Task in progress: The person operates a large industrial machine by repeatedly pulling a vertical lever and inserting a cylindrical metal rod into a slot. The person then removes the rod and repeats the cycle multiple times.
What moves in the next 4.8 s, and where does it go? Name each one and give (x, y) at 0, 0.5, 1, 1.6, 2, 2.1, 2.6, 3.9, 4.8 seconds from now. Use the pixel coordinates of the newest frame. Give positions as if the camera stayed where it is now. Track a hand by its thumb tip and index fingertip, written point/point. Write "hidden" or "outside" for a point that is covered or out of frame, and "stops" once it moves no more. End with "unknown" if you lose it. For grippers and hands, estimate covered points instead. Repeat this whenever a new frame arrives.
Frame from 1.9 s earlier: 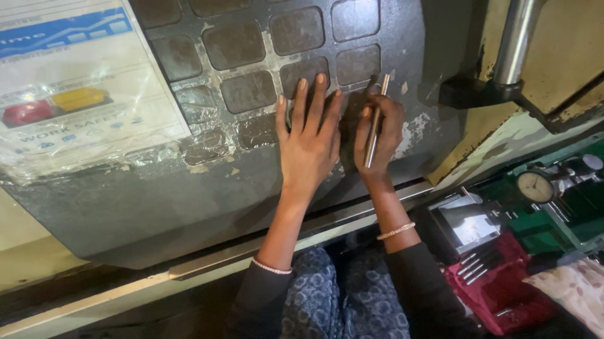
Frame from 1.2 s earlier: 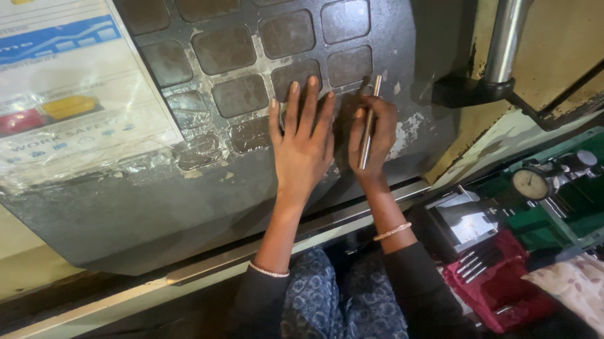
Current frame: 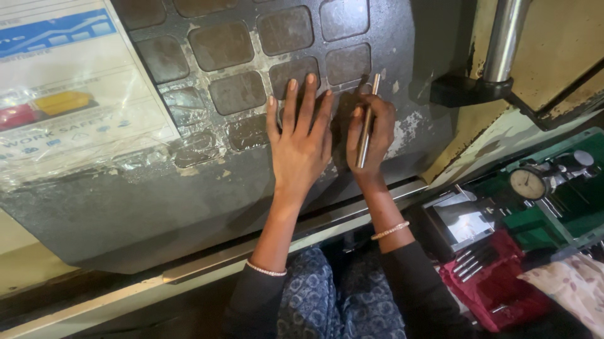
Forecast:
gray sliding machine door: (259, 121) (259, 121) (259, 121) (259, 121) (268, 129) (266, 132) (173, 159) outside outside
cylindrical steel rod: (369, 121) (368, 120) (375, 117) (519, 72) (517, 78) (515, 80) (439, 123) (200, 195) (221, 119)
cylindrical steel rod: hidden hidden hidden hidden hidden hidden hidden (139, 109) (193, 97)
left hand: (324, 124)/(329, 92) (323, 125)/(328, 92) (324, 125)/(328, 93) (326, 129)/(330, 96) (331, 131)/(335, 97) (329, 132)/(332, 99) (362, 118)/(338, 79) outside (132, 124)/(101, 96)
right hand: (360, 110)/(364, 97) (357, 110)/(365, 95) (365, 105)/(373, 90) (520, 50)/(534, 25) (522, 58)/(526, 37) (519, 58)/(517, 44) (440, 90)/(441, 74) (186, 182)/(184, 169) (207, 94)/(203, 101)

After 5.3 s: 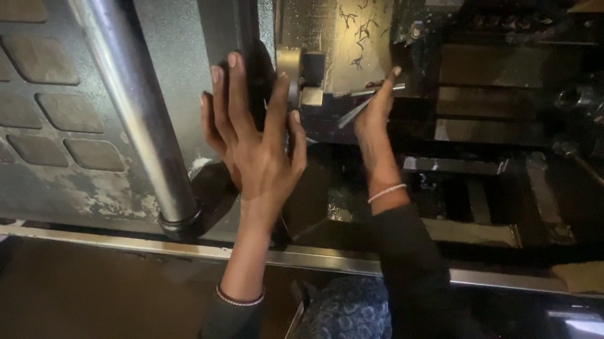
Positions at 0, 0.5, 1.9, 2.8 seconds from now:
cylindrical steel rod: (358, 111) (346, 83) (336, 83) (332, 85)
cylindrical steel rod: (377, 89) hidden (354, 115) (353, 118)
right hand: (396, 73)/(377, 74) (354, 63)/(339, 74) (344, 85)/(348, 84) (344, 86)/(349, 84)

